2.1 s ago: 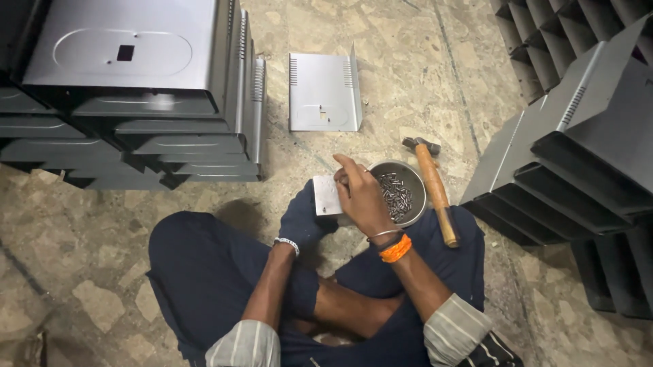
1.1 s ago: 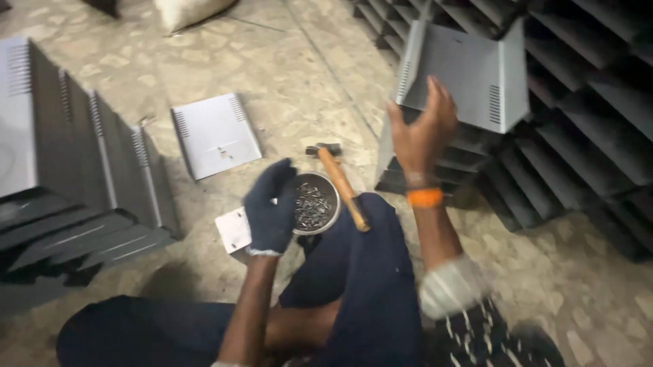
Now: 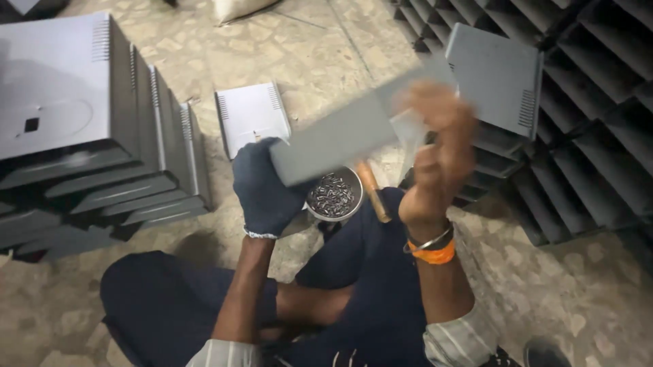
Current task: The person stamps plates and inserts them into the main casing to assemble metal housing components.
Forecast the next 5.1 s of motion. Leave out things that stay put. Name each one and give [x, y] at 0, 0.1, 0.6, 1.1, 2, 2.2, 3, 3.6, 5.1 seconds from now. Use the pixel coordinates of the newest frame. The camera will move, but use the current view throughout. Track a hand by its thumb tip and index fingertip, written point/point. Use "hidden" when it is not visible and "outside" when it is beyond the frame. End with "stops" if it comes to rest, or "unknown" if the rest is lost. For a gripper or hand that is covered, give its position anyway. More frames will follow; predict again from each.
grey vented metal casing cover: [352, 127] [307, 91] [248, 126] [251, 165] [253, 170] [254, 168] [251, 171] [251, 172] [255, 175]
hammer with wooden handle: [370, 188] [370, 188] [370, 188] [370, 188] [370, 188] [370, 188] [370, 188] [370, 188] [332, 196]
left hand: [314, 170]/[279, 139] [296, 159]/[254, 138] [224, 175]/[224, 161] [226, 205]/[228, 191] [228, 206]/[227, 193] [229, 206]/[226, 193] [229, 208]/[228, 195] stops
right hand: [408, 150]/[394, 135] [428, 121]/[434, 80] [306, 173]/[312, 149] [294, 214]/[306, 186] [297, 211]/[305, 188] [297, 211]/[306, 189] [296, 210]/[304, 188] [309, 198]/[315, 181] [295, 220]/[308, 203]

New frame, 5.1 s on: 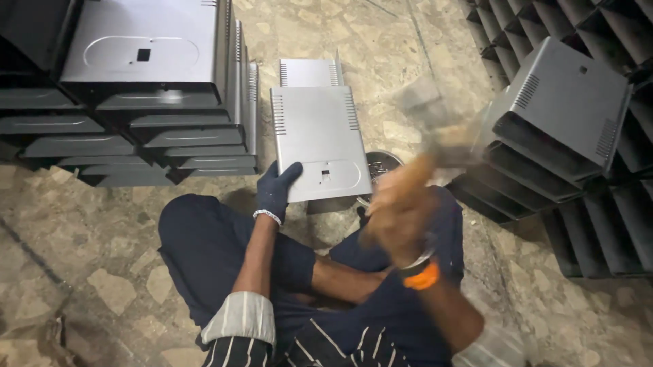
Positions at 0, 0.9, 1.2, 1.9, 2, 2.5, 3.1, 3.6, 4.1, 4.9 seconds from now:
grey vented metal casing cover: [319, 143] [325, 141] [317, 140] [322, 147] [323, 147] [328, 151] [321, 81] [324, 81] [320, 86] [316, 83]
hammer with wooden handle: [413, 173] [412, 145] [376, 202] [408, 183] [416, 169] stops
left hand: [299, 167]/[293, 161] [303, 167]/[298, 160] [302, 167]/[297, 162] [301, 171]/[296, 165] [302, 171]/[298, 165] [304, 172]/[301, 164] [309, 107]/[295, 87] [297, 144]/[295, 134] [307, 163]/[299, 146] [311, 202]/[314, 185]
right hand: [381, 187]/[394, 175] [372, 160]/[377, 161] [357, 192]/[362, 194] [386, 167]/[393, 169] [404, 158]/[410, 146] [368, 166]/[364, 161] [343, 116]/[347, 96] [335, 132]/[336, 106] [339, 126]/[316, 110] [370, 204]/[379, 182]

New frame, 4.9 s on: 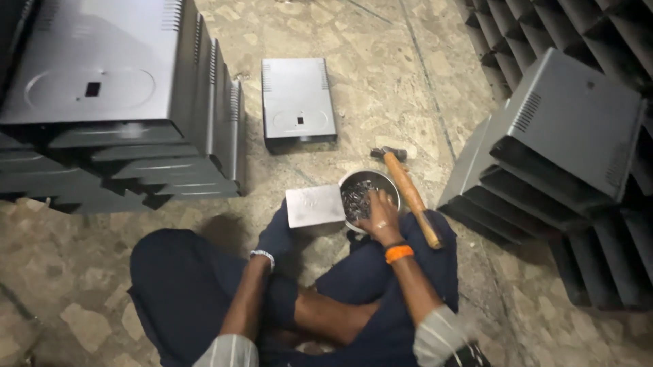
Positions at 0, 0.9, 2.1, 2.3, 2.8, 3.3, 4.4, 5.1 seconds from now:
left hand: [294, 226]/[296, 207] [310, 227]/[295, 196] [312, 235]/[293, 194] [314, 233]/[294, 195] [310, 230]/[290, 195] [314, 230]/[296, 196] [317, 233]/[298, 196] [293, 190]/[288, 159]
right hand: [359, 224]/[367, 199] [350, 210]/[351, 189] [349, 213]/[354, 205] [331, 217]/[334, 213] [300, 224]/[294, 215] [316, 197]/[316, 174] [314, 193]/[309, 167] [389, 185]/[391, 188]

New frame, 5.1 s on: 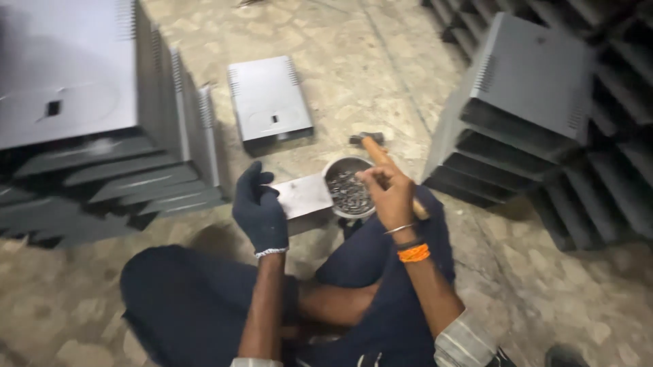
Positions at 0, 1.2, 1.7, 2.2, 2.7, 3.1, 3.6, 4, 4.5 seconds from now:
grey vented metal casing cover: [531, 80] [481, 140] [396, 165] [265, 122] [264, 163] [264, 166] stops
left hand: [266, 194]/[257, 164] [398, 201]/[394, 169] [340, 184]/[293, 133] [227, 154]/[231, 142] [242, 202]/[236, 185] [243, 206]/[238, 188] [245, 205]/[239, 188] stops
right hand: [362, 177]/[364, 180] [436, 214]/[456, 199] [421, 183]/[437, 176] [336, 172]/[341, 146] [322, 213]/[326, 192] [320, 216]/[324, 195] [320, 214]/[325, 194] stops

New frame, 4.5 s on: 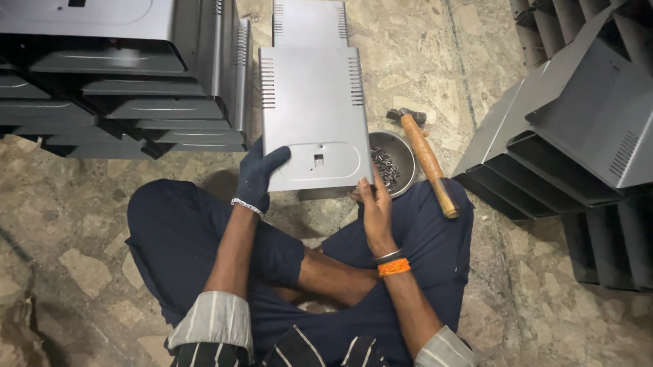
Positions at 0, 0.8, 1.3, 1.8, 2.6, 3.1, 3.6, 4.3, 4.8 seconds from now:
hammer with wooden handle: [426, 160] [426, 160] [426, 160] [432, 136] [436, 136] [431, 144] [393, 167] [447, 143] [426, 160]
right hand: [362, 179]/[366, 161] [364, 180]/[368, 161] [404, 149]/[410, 140] [419, 133]/[429, 123] [373, 175]/[382, 168] [382, 165]/[399, 149] [356, 177]/[377, 175] [402, 158]/[404, 155] [403, 145]/[414, 145]

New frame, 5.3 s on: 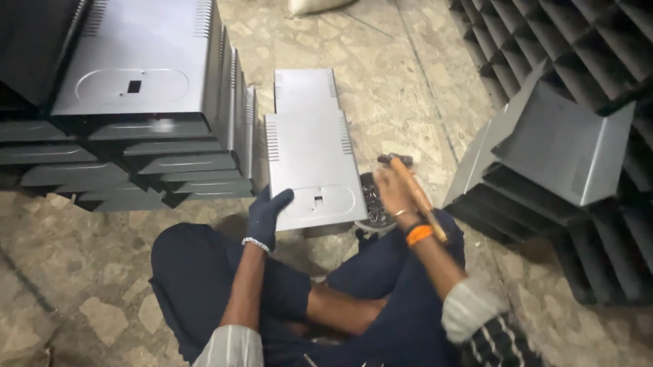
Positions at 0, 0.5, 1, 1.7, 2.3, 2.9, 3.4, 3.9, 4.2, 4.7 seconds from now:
grey vented metal casing cover: [313, 169] [326, 77] [316, 90] [309, 93] stops
left hand: [289, 193]/[285, 182] [284, 123]/[270, 111] [353, 182]/[341, 179] [337, 174]/[335, 176] [321, 214]/[308, 182] [319, 219]/[309, 188] [322, 218]/[310, 189] [321, 224]/[309, 191] [322, 222]/[310, 186] [304, 206]/[304, 187]
right hand: [376, 175]/[377, 172] [362, 68]/[355, 64] [285, 89]/[288, 81] [354, 175]/[358, 175] [368, 197]/[370, 193] [370, 182]/[367, 178] [317, 206]/[310, 203] [333, 192]/[339, 189] [332, 178]/[330, 174] [328, 178]/[325, 157]

